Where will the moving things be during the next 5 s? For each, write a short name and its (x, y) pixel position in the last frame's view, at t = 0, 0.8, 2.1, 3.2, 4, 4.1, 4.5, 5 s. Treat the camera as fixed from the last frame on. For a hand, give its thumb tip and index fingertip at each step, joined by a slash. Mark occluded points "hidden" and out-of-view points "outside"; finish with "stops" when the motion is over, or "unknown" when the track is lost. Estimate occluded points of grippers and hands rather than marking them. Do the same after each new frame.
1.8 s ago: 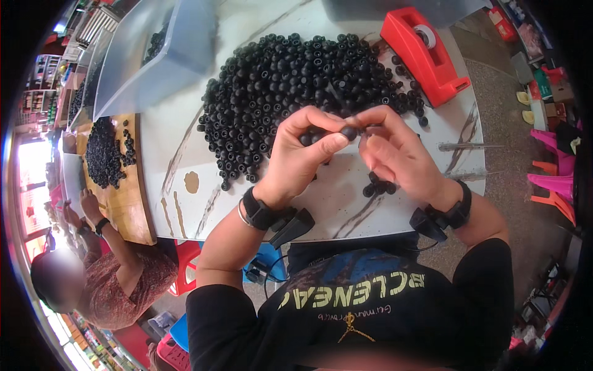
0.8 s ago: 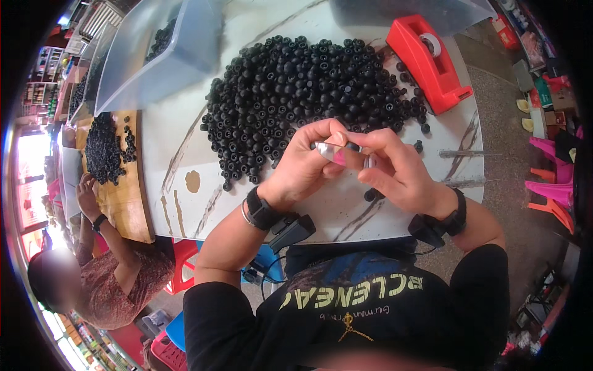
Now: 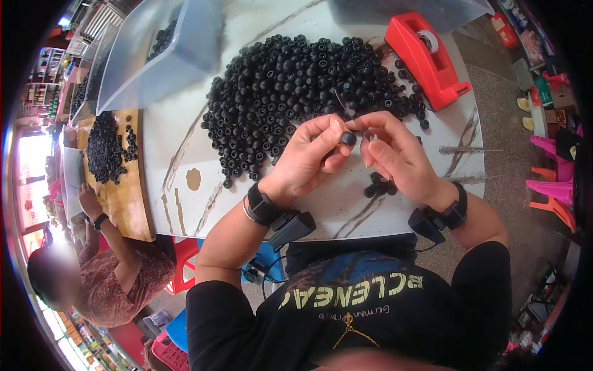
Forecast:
small knife: (360, 128) (378, 118) (376, 113) (361, 144) (363, 125) (364, 127) (373, 125) (369, 122)
black plastic cap: (347, 138) (146, 16) hidden hidden hidden hidden hidden hidden
black plastic cap: hidden (330, 165) (357, 132) (356, 133) (354, 141) (360, 146) (357, 150) (348, 139)
left hand: (336, 120)/(346, 138) (140, 25)/(149, 24) (352, 140)/(364, 124) (346, 143)/(342, 130) (348, 146)/(347, 136) (352, 150)/(352, 139) (351, 156)/(354, 141) (341, 144)/(343, 129)
right hand: (371, 147)/(357, 130) (373, 141)/(365, 122) (379, 133)/(368, 116) (366, 158)/(359, 130) (377, 138)/(360, 131) (371, 144)/(357, 134) (370, 151)/(357, 136) (380, 135)/(362, 128)

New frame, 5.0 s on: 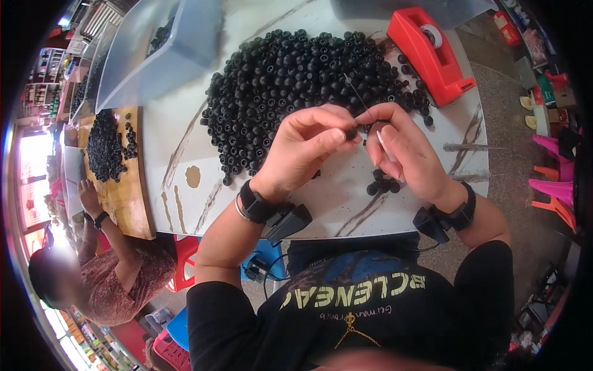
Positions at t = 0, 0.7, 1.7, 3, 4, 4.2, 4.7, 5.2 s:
small knife: (372, 117) (359, 141) (361, 144) (367, 122) (378, 111) (375, 119) (376, 122) (358, 142)
black plastic cap: (350, 134) (353, 127) (353, 126) (357, 154) hidden hidden hidden hidden
black plastic cap: hidden hidden hidden hidden (340, 148) (345, 143) (357, 146) (350, 126)
left hand: (343, 139)/(345, 124) (342, 137)/(343, 117) (339, 135)/(343, 117) (353, 156)/(358, 134) (335, 161)/(334, 150) (345, 152)/(344, 137) (354, 155)/(355, 138) (344, 137)/(337, 127)
right hand: (384, 130)/(365, 122) (367, 154)/(359, 119) (367, 156)/(358, 116) (369, 152)/(361, 120) (376, 134)/(361, 116) (368, 145)/(361, 126) (367, 150)/(363, 133) (367, 154)/(355, 123)

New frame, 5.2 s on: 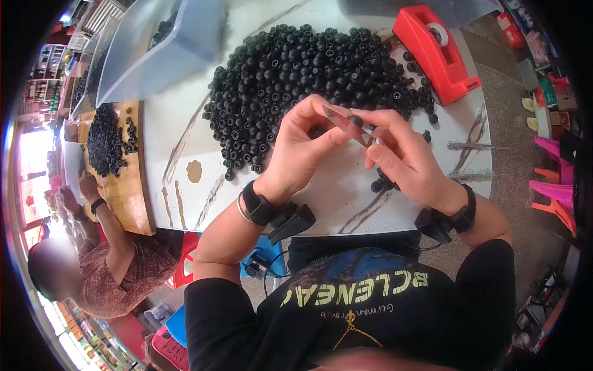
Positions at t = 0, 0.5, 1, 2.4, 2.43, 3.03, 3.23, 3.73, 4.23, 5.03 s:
small knife: (362, 137) (363, 135) (366, 136) (393, 101) (393, 101) (378, 121) (378, 123) (377, 123) (365, 130) (366, 138)
black plastic cap: hidden hidden hidden (387, 181) (387, 181) (361, 152) (365, 152) (366, 151) (356, 128) (361, 140)
left hand: (349, 132)/(341, 122) (350, 134)/(339, 127) (349, 135)/(340, 130) (366, 193)/(376, 186) (364, 192)/(375, 186) (355, 149)/(360, 143) (361, 150)/(360, 145) (365, 165)/(359, 144) (356, 139)/(348, 125) (350, 141)/(342, 131)
right hand: (372, 149)/(359, 118) (372, 150)/(361, 118) (371, 151)/(359, 128) (387, 125)/(377, 114) (387, 126)/(376, 114) (371, 155)/(367, 133) (369, 157)/(369, 137) (369, 158)/(374, 148) (380, 138)/(366, 125) (375, 148)/(364, 130)

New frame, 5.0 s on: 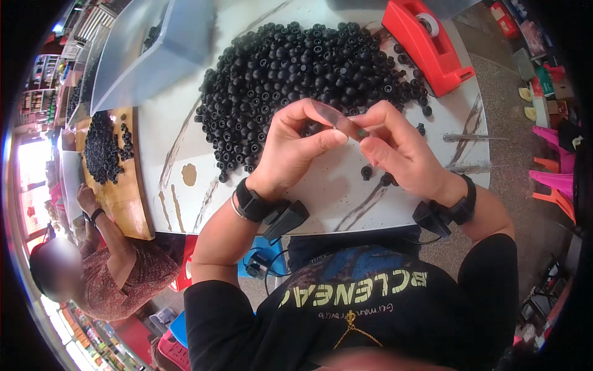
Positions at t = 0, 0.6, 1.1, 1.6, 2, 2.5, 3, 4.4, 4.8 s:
small knife: (357, 133) (364, 118) (357, 140) (358, 146) (357, 146) (356, 140) (362, 122) (364, 113) (353, 137)
black plastic cap: (352, 135) (357, 144) (347, 131) (345, 130) (344, 131) (348, 136) (352, 141) (335, 126) (339, 130)
left hand: (340, 137)/(332, 127) (353, 155)/(350, 141) (336, 136)/(342, 125) (337, 137)/(339, 126) (335, 124)/(338, 129) (334, 121)/(341, 130) (338, 122)/(349, 137) (320, 103)/(337, 124) (323, 106)/(341, 125)
right hand: (366, 143)/(355, 125) (361, 143)/(354, 122) (367, 153)/(348, 119) (361, 162)/(346, 118) (359, 163)/(345, 121) (359, 159)/(348, 124) (363, 145)/(357, 115) (370, 135)/(356, 119) (363, 151)/(346, 117)

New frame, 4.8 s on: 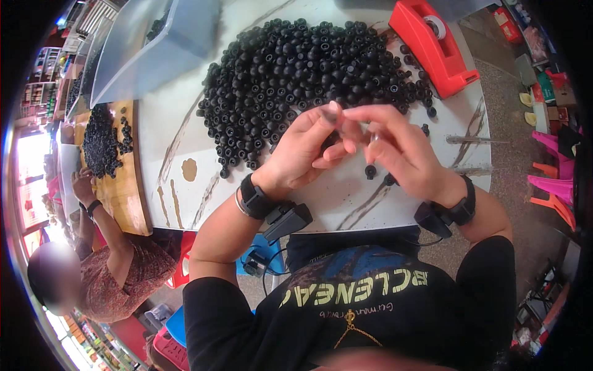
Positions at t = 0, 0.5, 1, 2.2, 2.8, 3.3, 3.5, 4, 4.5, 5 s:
small knife: (360, 135) (358, 147) (357, 148) (380, 118) (376, 122) (378, 121) (379, 121) (363, 125) (362, 132) (362, 118)
black plastic cap: (371, 171) (371, 171) (371, 171) (371, 173) (356, 133) (363, 152) (364, 152) (362, 135) (359, 119) (352, 119)
left hand: (331, 104)/(347, 123) (340, 112)/(350, 126) (335, 106)/(349, 130) (369, 167)/(368, 169) (352, 136)/(364, 131) (359, 152)/(376, 147) (359, 158)/(373, 140) (348, 132)/(344, 119) (349, 131)/(343, 120) (344, 126)/(339, 118)
right hand: (370, 150)/(354, 115) (363, 159)/(350, 121) (361, 161)/(355, 124) (385, 132)/(372, 97) (376, 139)/(370, 106) (365, 161)/(372, 122) (366, 161)/(371, 123) (373, 138)/(364, 116) (367, 148)/(363, 118) (376, 134)/(360, 118)

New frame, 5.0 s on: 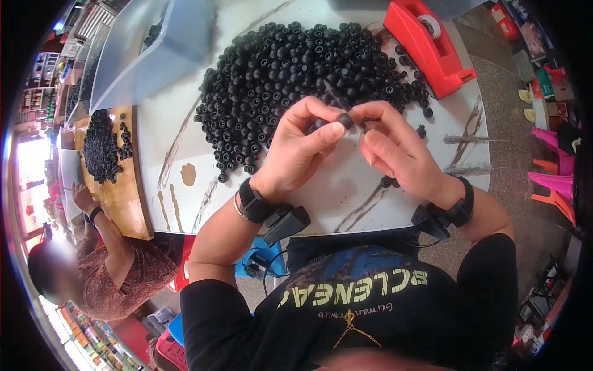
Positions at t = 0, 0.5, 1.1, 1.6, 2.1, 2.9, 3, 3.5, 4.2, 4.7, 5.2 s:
small knife: (356, 121) (371, 113) (386, 96) (393, 92) (388, 91) (375, 106) (372, 106) (356, 121) (356, 131) (356, 127) (362, 111)
black plastic cap: (345, 122) (354, 132) (342, 134) hidden hidden hidden hidden hidden hidden hidden hidden
black plastic cap: (386, 181) (386, 181) (386, 181) (380, 178) (375, 177) (352, 130) (351, 126) (348, 122) (350, 118) (349, 122) (349, 125)
left hand: (338, 129)/(332, 121) (343, 134)/(346, 129) (339, 129)/(349, 128) (374, 195)/(388, 185) (365, 183)/(375, 173) (346, 133)/(361, 123) (346, 130)/(361, 119) (344, 128)/(339, 118) (343, 128)/(332, 119) (343, 131)/(334, 123) (345, 131)/(340, 122)
right hand: (370, 136)/(354, 120) (369, 135)/(360, 118) (381, 122)/(370, 112) (390, 107)/(376, 102) (387, 108)/(373, 105) (375, 127)/(364, 112) (378, 123)/(365, 110) (372, 130)/(356, 121) (363, 147)/(356, 117) (366, 143)/(356, 129) (376, 121)/(357, 114)

